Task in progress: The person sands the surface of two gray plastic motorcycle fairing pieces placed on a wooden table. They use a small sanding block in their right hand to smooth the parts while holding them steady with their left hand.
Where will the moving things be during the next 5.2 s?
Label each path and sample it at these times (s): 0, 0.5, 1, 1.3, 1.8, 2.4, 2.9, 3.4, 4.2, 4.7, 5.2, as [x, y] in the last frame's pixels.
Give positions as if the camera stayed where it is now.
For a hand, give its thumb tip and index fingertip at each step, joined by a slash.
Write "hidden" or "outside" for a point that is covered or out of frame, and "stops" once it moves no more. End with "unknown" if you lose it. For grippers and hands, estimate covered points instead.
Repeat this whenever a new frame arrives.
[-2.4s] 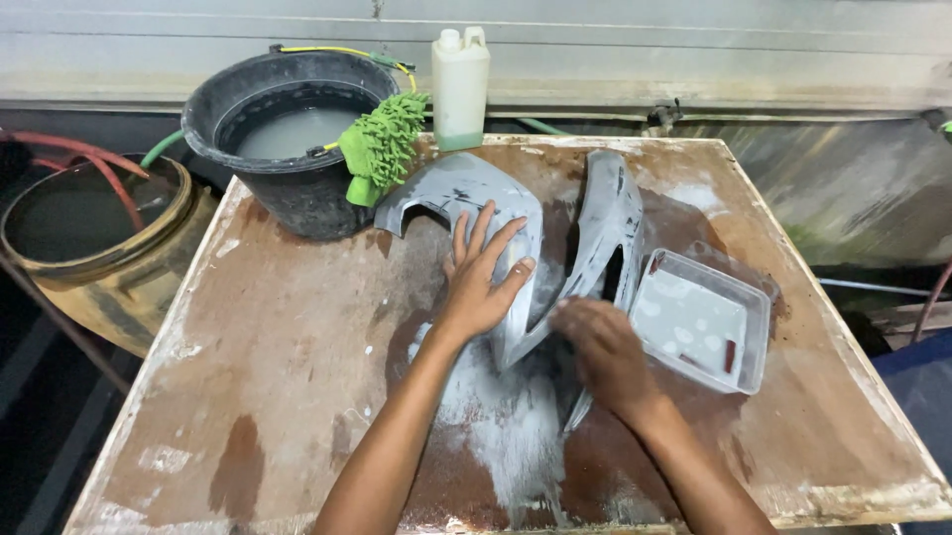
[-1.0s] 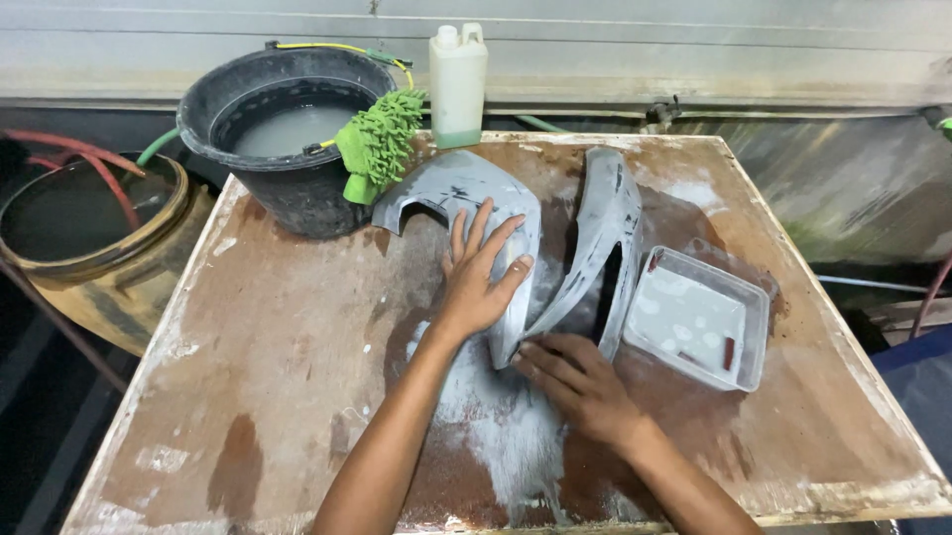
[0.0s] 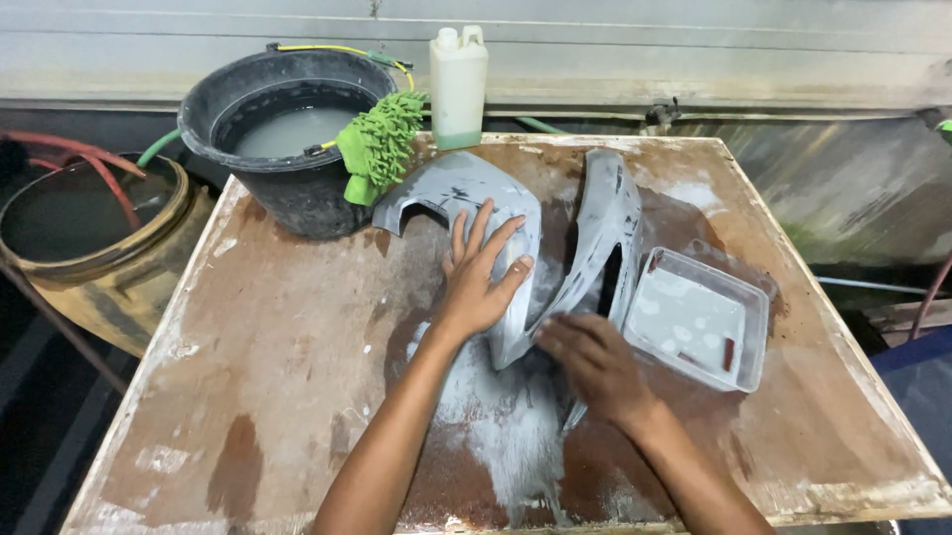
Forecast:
small reddish sanding block: [540, 330] [553, 308] [565, 276] [547, 306] [543, 317] [576, 286] [588, 277] [591, 275] [579, 285] [521, 353] [566, 294]
right hand: [557, 344]/[535, 332] [566, 332]/[548, 314] [585, 285]/[565, 282] [570, 314]/[546, 308] [567, 331]/[540, 321] [594, 309]/[568, 291] [599, 297]/[581, 282] [600, 295]/[581, 279] [591, 310]/[572, 291] [537, 390]/[519, 360] [578, 321]/[557, 302]

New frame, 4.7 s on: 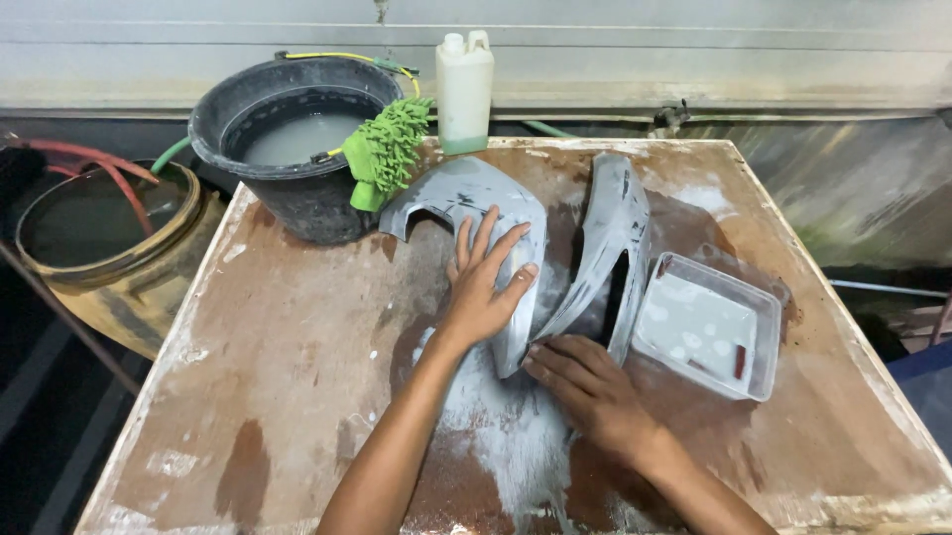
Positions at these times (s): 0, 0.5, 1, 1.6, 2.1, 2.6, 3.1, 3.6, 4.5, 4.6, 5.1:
small reddish sanding block: [528, 358] [574, 300] [599, 253] [565, 312] [525, 297] [525, 301] [530, 303] [530, 304] [535, 302] [532, 327] [531, 330]
left hand: [532, 273]/[527, 230] [535, 271]/[533, 228] [533, 271]/[530, 229] [530, 268]/[527, 230] [514, 261]/[515, 223] stops
right hand: [544, 395]/[527, 366] [586, 327]/[565, 307] [605, 279]/[589, 255] [577, 345]/[556, 320] [512, 361]/[516, 309] [509, 362]/[512, 311] [505, 368]/[519, 309] [506, 375]/[520, 314] [518, 369]/[524, 312] [517, 397]/[519, 342] [516, 398]/[517, 343]

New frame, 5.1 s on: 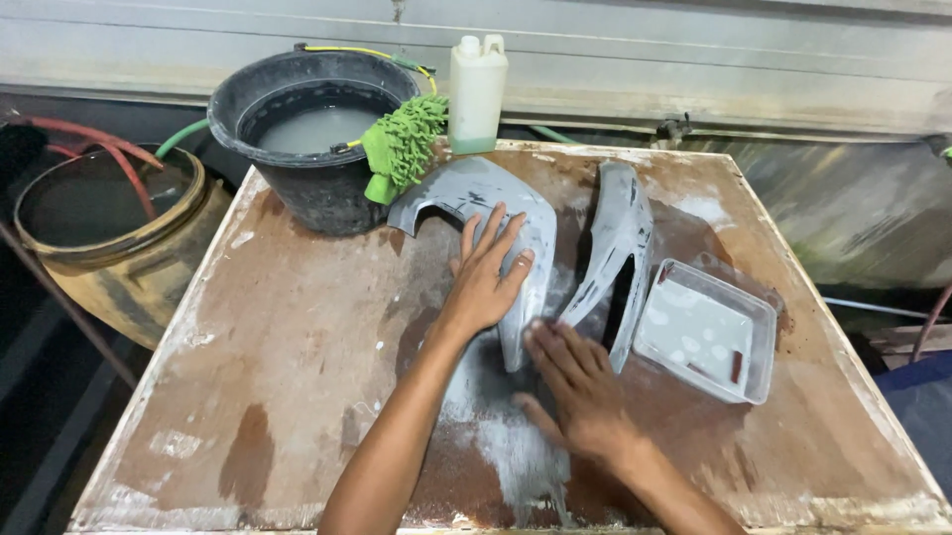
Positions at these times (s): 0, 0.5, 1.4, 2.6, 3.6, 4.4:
small reddish sanding block: [537, 325] [535, 327] [537, 294] [534, 341] [540, 329] [540, 338]
right hand: [519, 392]/[523, 338] [515, 402]/[526, 338] [508, 357]/[530, 301] [502, 405]/[528, 350] [501, 387]/[531, 332] [499, 400]/[531, 342]

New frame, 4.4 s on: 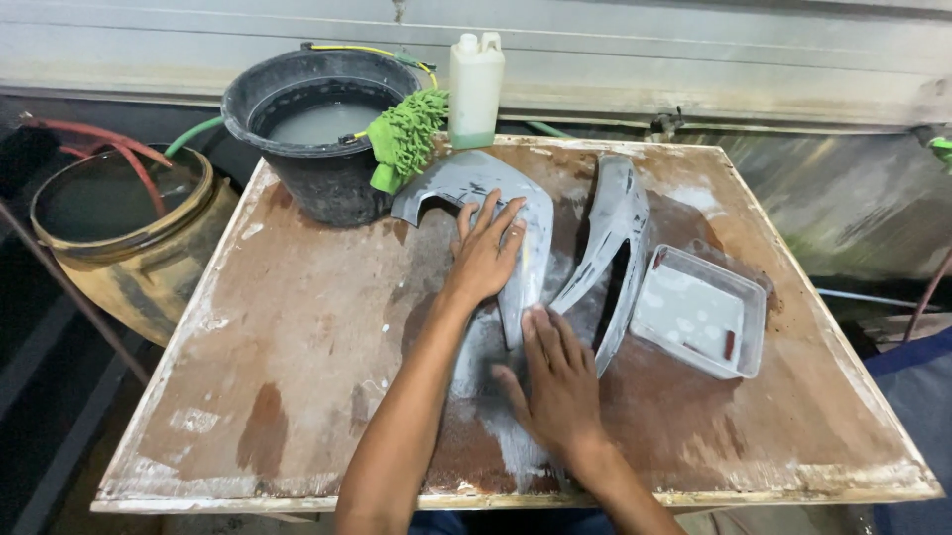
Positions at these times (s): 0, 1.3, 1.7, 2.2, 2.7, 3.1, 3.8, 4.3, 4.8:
small reddish sanding block: [535, 312] [541, 267] [541, 266] [539, 275] [540, 272] [541, 311] [543, 279] [538, 293] [539, 295]
right hand: [497, 371]/[527, 316] [503, 321]/[533, 271] [501, 315]/[531, 267] [498, 320]/[531, 275] [503, 320]/[534, 273] [506, 362]/[535, 314] [504, 328]/[534, 283] [506, 344]/[531, 298] [507, 354]/[534, 300]

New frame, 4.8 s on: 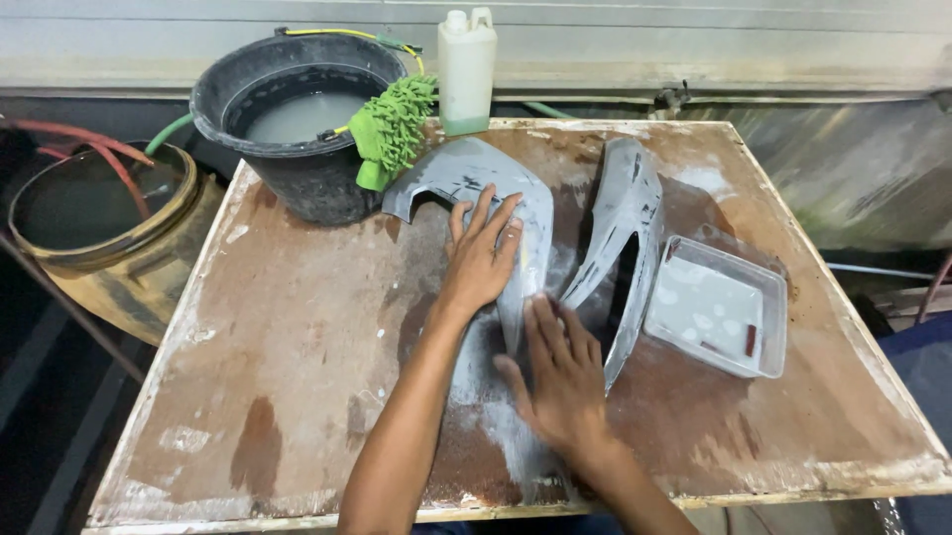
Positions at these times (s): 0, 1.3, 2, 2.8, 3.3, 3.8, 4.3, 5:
small reddish sanding block: [535, 299] [529, 321] [537, 276] [529, 336] [532, 329] [538, 274] [542, 244] [542, 264]
right hand: [504, 362]/[531, 303] [499, 386]/[518, 331] [517, 344]/[520, 286] [535, 411]/[525, 354] [534, 409]/[526, 351] [518, 354]/[524, 286] [520, 305]/[532, 246] [509, 332]/[533, 270]

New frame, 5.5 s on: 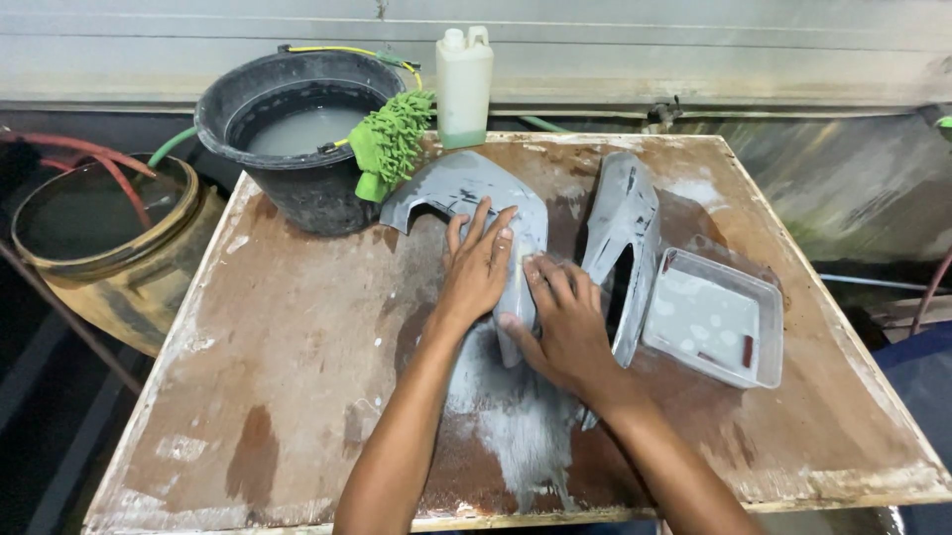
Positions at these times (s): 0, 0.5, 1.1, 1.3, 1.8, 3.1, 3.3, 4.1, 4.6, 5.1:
small reddish sanding block: [533, 260] [534, 263] [533, 270] [526, 328] [526, 329] [532, 272] [531, 284] [533, 302] [528, 331] [530, 321]
right hand: [498, 320]/[525, 264] [499, 319]/[527, 264] [512, 318]/[524, 270] [509, 393]/[512, 342] [505, 401]/[512, 352] [551, 296]/[524, 287] [546, 311]/[527, 303] [549, 320]/[529, 319] [548, 348]/[525, 344] [546, 348]/[524, 346]

